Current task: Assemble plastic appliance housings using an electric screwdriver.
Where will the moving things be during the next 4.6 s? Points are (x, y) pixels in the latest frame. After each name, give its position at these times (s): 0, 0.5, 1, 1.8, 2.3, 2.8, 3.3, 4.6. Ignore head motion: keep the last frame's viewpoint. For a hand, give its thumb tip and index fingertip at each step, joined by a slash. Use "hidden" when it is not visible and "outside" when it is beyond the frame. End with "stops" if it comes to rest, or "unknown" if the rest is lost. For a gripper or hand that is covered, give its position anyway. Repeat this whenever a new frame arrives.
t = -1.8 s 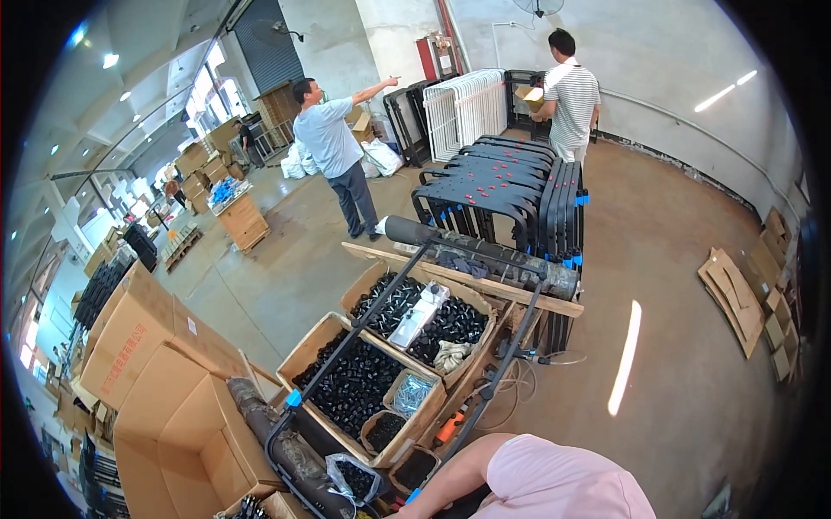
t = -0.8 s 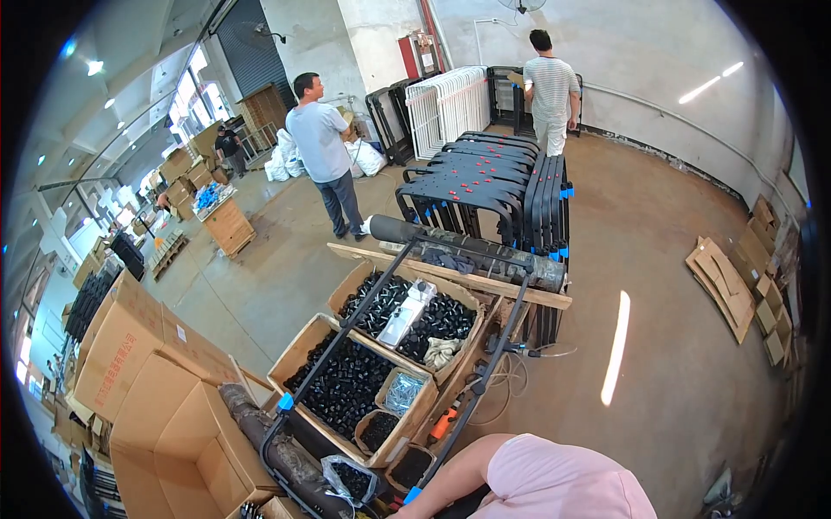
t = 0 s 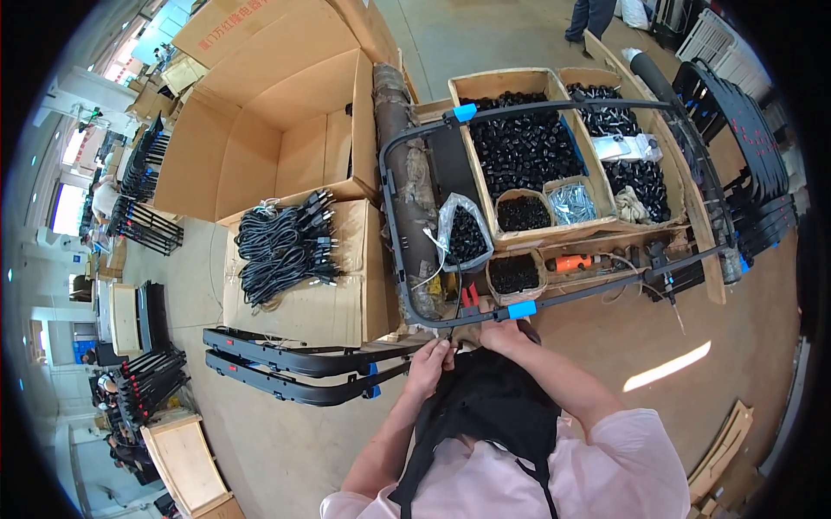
red-handled pliers: (470, 297) (475, 324) (480, 357) (472, 360) (474, 368) (466, 360) hidden (436, 303)
black power cord: (451, 337) (456, 347) (457, 339) (449, 335) (453, 337) hidden hidden (432, 356)
left hand: (442, 344)/(452, 349) (457, 339)/(468, 343) (456, 339)/(467, 342) (449, 334)/(458, 338) (450, 322)/(457, 334) (459, 289)/(444, 288) (439, 274)/(429, 276) (422, 301)/(410, 282)
right hand: (473, 326)/(483, 303) (475, 329)/(483, 325) (494, 376)/(496, 342) (489, 383)/(485, 337) (477, 388)/(484, 339) (458, 374)/(461, 339) (444, 362)/(452, 328) (440, 305)/(444, 285)

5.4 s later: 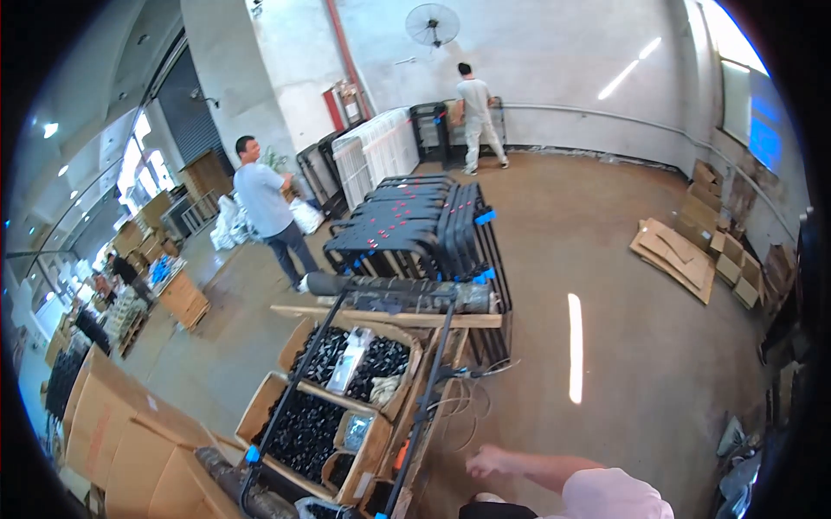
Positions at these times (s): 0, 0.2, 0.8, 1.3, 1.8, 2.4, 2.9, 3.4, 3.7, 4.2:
right hand: (469, 465)/(471, 467) (549, 348)/(560, 335) (693, 217)/(696, 218) (585, 381)/(588, 380) (536, 473)/(539, 478) (533, 474)/(534, 479) (610, 368)/(617, 361) (597, 388)/(599, 381) (520, 465)/(524, 464) (442, 372)/(440, 354)

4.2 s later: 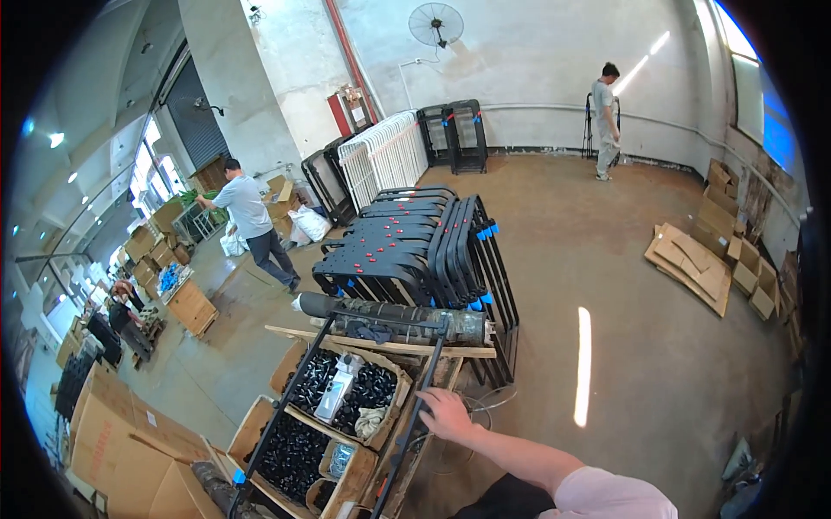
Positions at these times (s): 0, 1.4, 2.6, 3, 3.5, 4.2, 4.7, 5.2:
right hand: (422, 415)/(422, 396) (420, 399)/(424, 398) (422, 396)/(426, 392) (423, 394)/(428, 392) (433, 386)/(434, 380) (389, 465)/(396, 455) (417, 462)/(423, 449) (404, 466)/(412, 465)

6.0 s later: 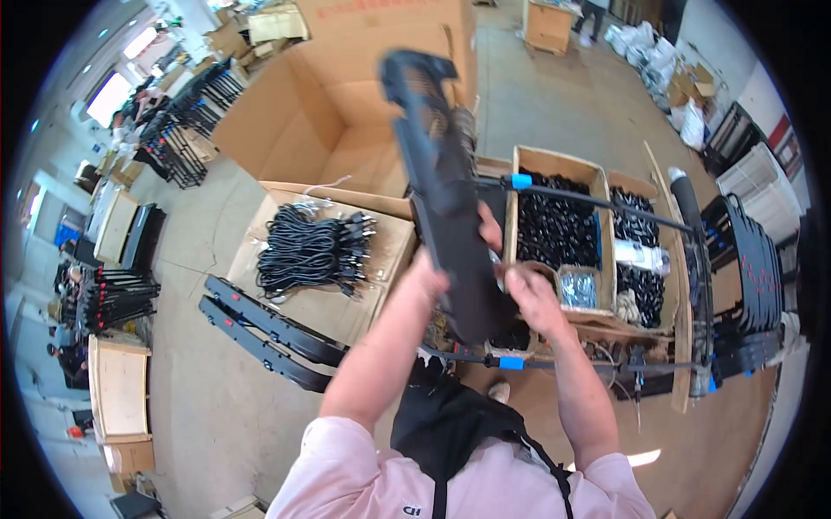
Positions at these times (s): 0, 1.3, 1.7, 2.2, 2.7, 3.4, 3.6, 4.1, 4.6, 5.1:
black vented plastic housing cover: (444, 195) (447, 266) stops
orange electric screwdriver: (560, 340) (560, 340) (560, 340) (560, 340) (576, 344) (594, 402) (614, 410) (596, 384) (562, 377) (497, 318)
handful of small black screws: hidden hidden hidden hidden hidden (504, 329) (504, 329) (491, 346) (473, 368) (466, 327)
left hand: (458, 208)/(477, 214) (414, 330)/(403, 314) (505, 394)/(505, 390) (512, 343)/(512, 324) (509, 346)/(507, 340) (504, 313)/(509, 319) (505, 312)/(510, 317) (471, 341)/(477, 348) (468, 344)/(479, 350) (458, 302)/(471, 303)
right hand: (504, 276)/(499, 271) (458, 316)/(464, 305) (568, 384)/(561, 387) (556, 357)/(549, 358) (568, 339)/(566, 342) (580, 402)/(573, 399) (593, 409)/(602, 395) (567, 383)/(577, 358) (534, 381)/(547, 347) (495, 329)/(503, 294)

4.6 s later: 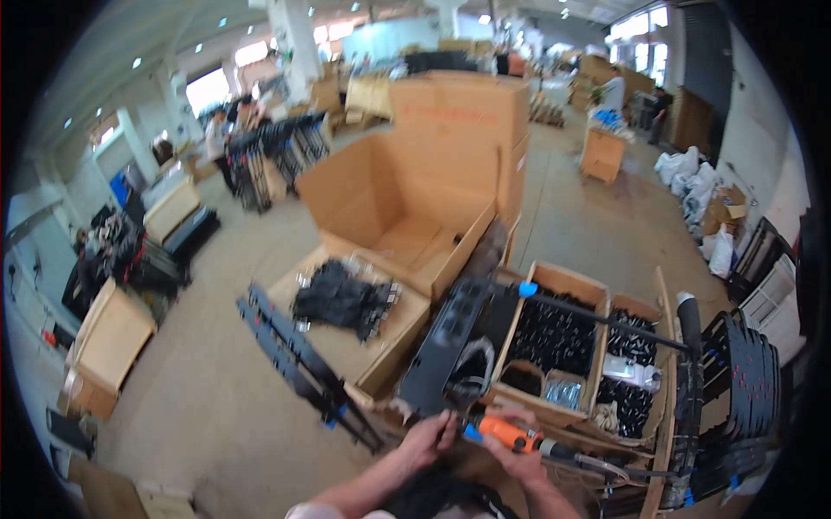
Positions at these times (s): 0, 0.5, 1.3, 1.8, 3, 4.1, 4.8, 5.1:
orange electric screwdriver: (508, 433) (464, 372) (440, 302) (430, 305) (486, 422) (449, 418) (448, 412) (441, 413)
handful of small black screws: (443, 433) (446, 396) (449, 375) (452, 378) (448, 442) (444, 456) (433, 446) (430, 439)
left hand: (445, 413)/(452, 420) (446, 374)/(456, 378) (442, 362)/(455, 363) (447, 362)/(460, 362) (449, 423)/(459, 425) (448, 439)/(458, 442) (437, 424)/(443, 435) (427, 417)/(438, 426)
right hand: (487, 441)/(505, 414) (464, 390)/(478, 364) (442, 322)/(452, 303) (434, 326)/(438, 312) (482, 440)/(495, 413) (451, 433)/(456, 417) (451, 430)/(458, 405) (444, 431)/(451, 406)

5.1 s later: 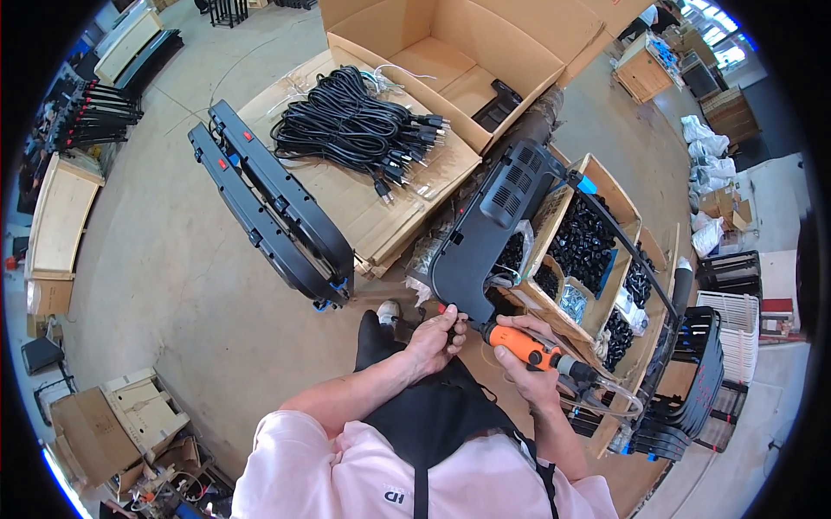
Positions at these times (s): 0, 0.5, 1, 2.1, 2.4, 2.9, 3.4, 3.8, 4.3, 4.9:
orange electric screwdriver: (523, 346) (515, 344) (497, 332) (514, 319) (516, 310) (494, 266) (483, 265) (511, 272) (577, 256) (618, 170)
handful of small black screws: (452, 335) (456, 334) (453, 345) (446, 321) (449, 309) (446, 302) (443, 295) (441, 289) (500, 265) (546, 264)
left hand: (453, 306)/(463, 320) (455, 307)/(470, 321) (459, 324)/(469, 331) (447, 292)/(456, 302) (450, 280)/(463, 288) (462, 286)/(472, 296) (448, 281)/(462, 286) (443, 259)/(455, 270) (499, 235)/(514, 244) (550, 246)/(560, 255)
right hand: (499, 352)/(515, 322) (491, 349)/(506, 319) (478, 333)/(488, 306) (485, 326)/(497, 296) (491, 314)/(505, 283) (470, 270)/(482, 242) (460, 271)/(466, 250) (485, 279)/(503, 244) (554, 260)/(570, 230) (604, 168)/(609, 156)

